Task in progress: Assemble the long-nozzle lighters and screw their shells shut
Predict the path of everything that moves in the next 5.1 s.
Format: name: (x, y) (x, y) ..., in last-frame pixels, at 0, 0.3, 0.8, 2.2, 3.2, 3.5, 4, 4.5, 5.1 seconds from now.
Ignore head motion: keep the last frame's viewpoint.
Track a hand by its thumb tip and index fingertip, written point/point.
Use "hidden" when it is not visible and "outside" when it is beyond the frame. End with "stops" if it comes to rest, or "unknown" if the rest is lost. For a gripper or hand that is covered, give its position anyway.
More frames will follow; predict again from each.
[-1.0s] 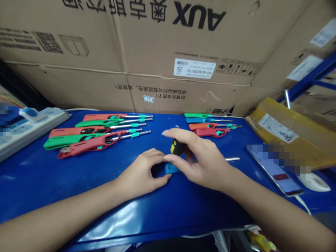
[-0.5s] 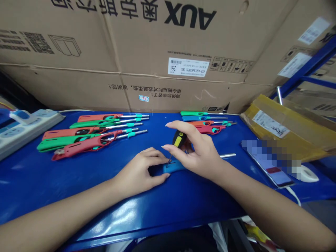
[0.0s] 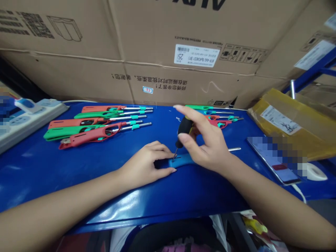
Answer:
black and yellow screwdriver: (182, 134) (186, 139) (186, 144) (185, 139) (191, 142) (189, 143) (183, 142) stops
right hand: (179, 137)/(175, 110) (176, 146)/(175, 124) (181, 143)/(176, 127) (186, 142)/(176, 122) (197, 140)/(183, 113) (183, 145)/(178, 128) (189, 144)/(172, 126) (189, 143)/(175, 125) (188, 147)/(173, 125)

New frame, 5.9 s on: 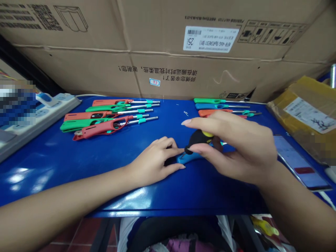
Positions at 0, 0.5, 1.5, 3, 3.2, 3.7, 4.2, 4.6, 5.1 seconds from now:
black and yellow screwdriver: (197, 140) (197, 137) (195, 137) (195, 141) (197, 142) (198, 136) (199, 139) (233, 93) (261, 97)
blue long-nozzle lighter: (193, 155) (197, 154) (196, 153) (192, 156) (196, 154) (197, 154) (191, 155) (202, 154) (202, 103)
left hand: (185, 166)/(188, 153) (186, 167)/(188, 154) (186, 167)/(189, 153) (187, 166)/(186, 156) (187, 168)/(187, 156) (187, 168)/(188, 154) (186, 168)/(187, 155) (184, 167)/(183, 153) (187, 116)/(178, 115)
right hand: (195, 145)/(183, 125) (195, 142)/(185, 126) (201, 135)/(180, 115) (184, 154)/(183, 135) (196, 146)/(181, 131) (202, 140)/(182, 115) (185, 146)/(191, 133) (228, 110)/(241, 99) (250, 96)/(248, 107)

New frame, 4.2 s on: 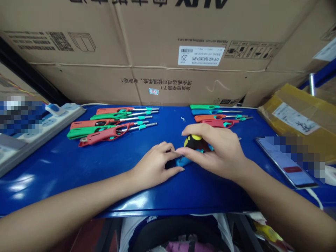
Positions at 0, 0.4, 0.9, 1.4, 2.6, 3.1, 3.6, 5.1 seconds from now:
black and yellow screwdriver: (191, 143) (222, 103) (248, 104) (224, 121) (225, 124) (227, 117) (214, 129) (204, 146)
blue long-nozzle lighter: (188, 159) (196, 157) (195, 112) (207, 106) stops
orange lighter shell half: (210, 118) (210, 118) (210, 118) (210, 118) (215, 114) (199, 115) (179, 143) (181, 152)
metal nozzle with igniter wires: hidden hidden hidden hidden hidden (218, 112) (205, 134) hidden
left hand: (183, 171)/(184, 159) (182, 170)/(181, 157) (183, 123)/(175, 123) (198, 109)/(197, 103) (204, 118)/(204, 112) (187, 120)/(185, 118) (168, 152)/(168, 146) (172, 168)/(176, 145)
right hand: (180, 150)/(184, 139) (218, 118)/(228, 108) (238, 104)/(238, 114) (223, 125)/(214, 116) (226, 130)/(221, 122) (224, 122)/(223, 116) (214, 134)/(210, 134) (196, 150)/(192, 149)

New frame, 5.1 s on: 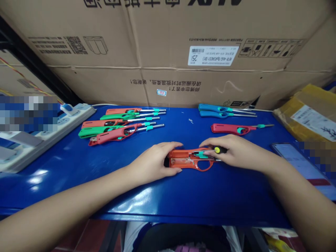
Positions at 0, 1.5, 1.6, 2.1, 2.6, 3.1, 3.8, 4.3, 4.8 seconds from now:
black and yellow screwdriver: (215, 150) (201, 152) (201, 154) (211, 148) (210, 144) (216, 135) (215, 141) stops
orange lighter shell half: (191, 164) (192, 165) (192, 165) (192, 162) (191, 162) (197, 168) (196, 179) stops
green plastic trigger: (203, 155) (199, 154) (198, 153) (202, 157) (206, 161) stops
metal nozzle with igniter wires: hidden (254, 159) (252, 158) (241, 158) (230, 158) (220, 158) hidden hidden hidden
left hand: (180, 171)/(184, 146) (184, 168)/(187, 158) (184, 168)/(187, 159) (184, 164)/(186, 154) (178, 146)/(179, 145) (181, 159)/(183, 160) (183, 159)/(182, 158) (184, 161)/(182, 164) (182, 162)/(179, 166)
right hand: (206, 153)/(201, 152) (201, 154)/(200, 152) (202, 155)/(200, 152) (203, 149)/(202, 146) (205, 146)/(206, 145) (211, 139)/(214, 138) (197, 161)/(199, 161) (200, 159)/(203, 163) (203, 160)/(206, 164)

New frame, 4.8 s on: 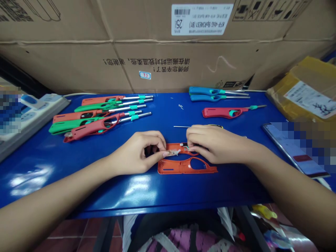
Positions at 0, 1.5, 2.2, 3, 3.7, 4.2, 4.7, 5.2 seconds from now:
orange lighter shell half: (178, 148) (177, 137) (179, 135) stops
clear fuel tank: (170, 153) (172, 157) (172, 157) (172, 157) (172, 157) (169, 153) (168, 146) (166, 145)
metal nozzle with igniter wires: hidden (206, 140) (213, 145) (206, 139) (206, 139) (206, 139) (206, 139) (203, 141)
left hand: (168, 152)/(166, 156) (163, 144)/(166, 146) (164, 139)/(165, 137) (166, 139)/(167, 139) (167, 141)/(168, 134) (165, 153)/(168, 152) (163, 148)/(166, 145) (167, 167)/(164, 160)
right hand: (192, 147)/(195, 151) (199, 142)/(201, 144) (211, 147)/(213, 149) (208, 129)/(206, 127) (205, 126)/(202, 122) (203, 149)/(208, 149) (204, 151)/(212, 154) (205, 141)/(208, 144)

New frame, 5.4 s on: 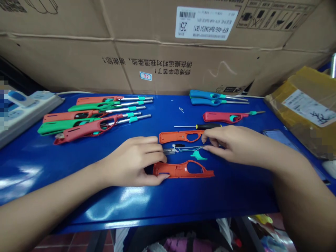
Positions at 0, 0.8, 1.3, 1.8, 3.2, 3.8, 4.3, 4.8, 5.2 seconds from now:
orange lighter shell half: (182, 170) (181, 172) (177, 171) (175, 171) (180, 165) (179, 162) (178, 160) stops
green plastic trigger: (197, 155) (194, 151) (188, 168) (186, 168) (181, 158) stops
metal nozzle with igniter wires: (204, 147) (207, 147) (207, 147) (207, 147) (209, 154) (204, 161) (204, 158) (202, 158) (200, 157)
left hand: (167, 173)/(164, 165) (167, 167)/(170, 156) (166, 176)/(167, 167) (165, 178)/(166, 167) (167, 162)/(167, 155) (164, 156)/(165, 154) (163, 156)/(165, 157) (162, 157)/(165, 159) (168, 166)/(170, 161)
right hand: (207, 147)/(209, 149) (205, 159)/(207, 163) (199, 172)/(200, 177) (200, 172)/(197, 168) (208, 156)/(210, 156) (210, 163)/(209, 167) (205, 161)/(208, 161) (207, 156)/(208, 164) (206, 157)/(208, 162)

